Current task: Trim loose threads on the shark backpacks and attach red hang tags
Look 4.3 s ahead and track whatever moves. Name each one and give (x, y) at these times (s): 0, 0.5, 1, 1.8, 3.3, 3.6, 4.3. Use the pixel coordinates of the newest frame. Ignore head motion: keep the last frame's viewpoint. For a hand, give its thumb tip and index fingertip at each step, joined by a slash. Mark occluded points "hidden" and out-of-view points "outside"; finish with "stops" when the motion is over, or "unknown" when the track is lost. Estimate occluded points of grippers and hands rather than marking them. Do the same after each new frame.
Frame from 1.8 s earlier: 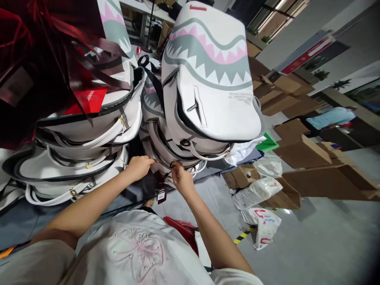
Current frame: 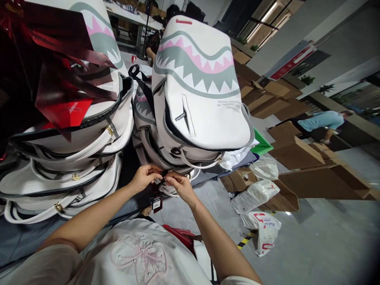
left hand: (161, 175)/(163, 173) (158, 178)/(162, 179) (159, 180)/(159, 181) (158, 181)/(160, 184) (168, 183)/(166, 178) (167, 181)/(166, 178) (167, 179)/(167, 178)

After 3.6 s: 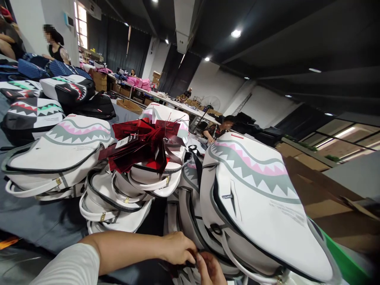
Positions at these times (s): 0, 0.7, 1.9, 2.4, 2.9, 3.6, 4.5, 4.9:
red hang tag: hidden hidden hidden hidden outside hidden (198, 238) (202, 238)
bunch of red hang tags: (142, 144) (142, 144) (147, 148) (138, 138) (145, 137) stops
left hand: (195, 261)/(195, 257) (196, 259)/(196, 257) (154, 131)/(154, 130) unknown

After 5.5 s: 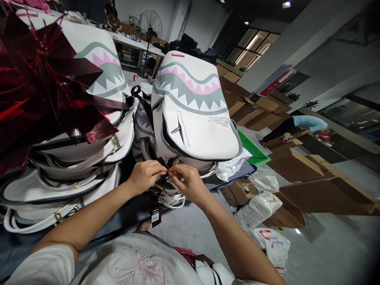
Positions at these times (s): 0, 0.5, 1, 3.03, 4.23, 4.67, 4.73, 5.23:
red hang tag: (161, 180) (162, 182) (165, 166) (174, 188) hidden hidden hidden hidden
black and white backpack with red trim: (203, 264) (203, 264) (203, 264) (203, 264) (203, 264) (203, 264) (203, 264) (245, 249)
white printed plastic sack: (232, 166) (232, 166) (232, 166) (232, 166) (232, 166) (232, 166) (232, 166) (240, 159)
right hand: (172, 173)/(168, 177) (169, 175)/(166, 179) (168, 174)/(167, 178) (179, 177)/(181, 177) unknown

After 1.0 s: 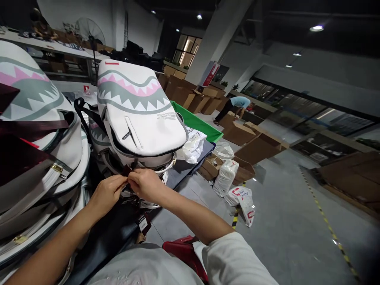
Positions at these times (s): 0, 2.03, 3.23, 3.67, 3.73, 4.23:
red hang tag: (126, 173) (138, 191) hidden hidden hidden hidden
black and white backpack with red trim: (193, 253) (193, 253) (193, 253) (193, 253) (193, 253) (227, 210)
right hand: (131, 181)/(131, 184) (138, 180)/(140, 179) unknown

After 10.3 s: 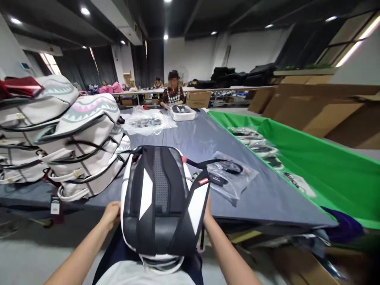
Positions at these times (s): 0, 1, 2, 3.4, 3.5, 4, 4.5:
black and white backpack with red trim: (163, 199) (157, 184) (151, 174) (153, 173) (153, 173) (154, 175) (151, 183)
green pen-shaped thread trimmer: hidden (201, 189) (192, 185) (192, 182) (193, 182) (192, 182) (177, 187)
left hand: (120, 193)/(121, 194) (190, 189)/(184, 183) (176, 185)/(174, 183) (176, 186)/(173, 183) (176, 185)/(174, 183) (175, 183)/(174, 180) (166, 177)/(162, 177)
right hand: (193, 182)/(191, 178) (196, 184)/(201, 182) (183, 180)/(183, 184) (184, 177)/(183, 183) (184, 178)/(183, 183) (183, 179)/(184, 186) (167, 176)/(165, 167)

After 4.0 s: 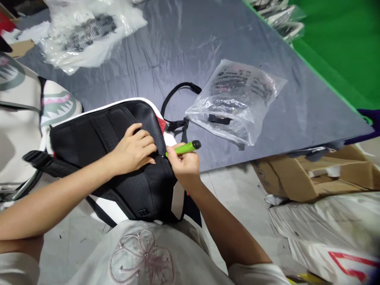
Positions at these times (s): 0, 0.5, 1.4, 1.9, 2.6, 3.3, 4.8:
black and white backpack with red trim: (116, 158) (77, 242) (117, 196) (111, 194) (109, 190) (108, 187) (109, 186)
green pen-shaped thread trimmer: (183, 149) (144, 241) (131, 192) (128, 166) (125, 165) (121, 165) (120, 164)
left hand: (156, 156)/(153, 149) (117, 201)/(106, 204) (121, 163)/(120, 121) (124, 152)/(123, 121) (120, 146)/(126, 126) stops
right hand: (168, 149)/(171, 158) (113, 211)/(88, 202) (117, 185)/(112, 174) (119, 166)/(120, 163) (120, 167)/(113, 163) stops

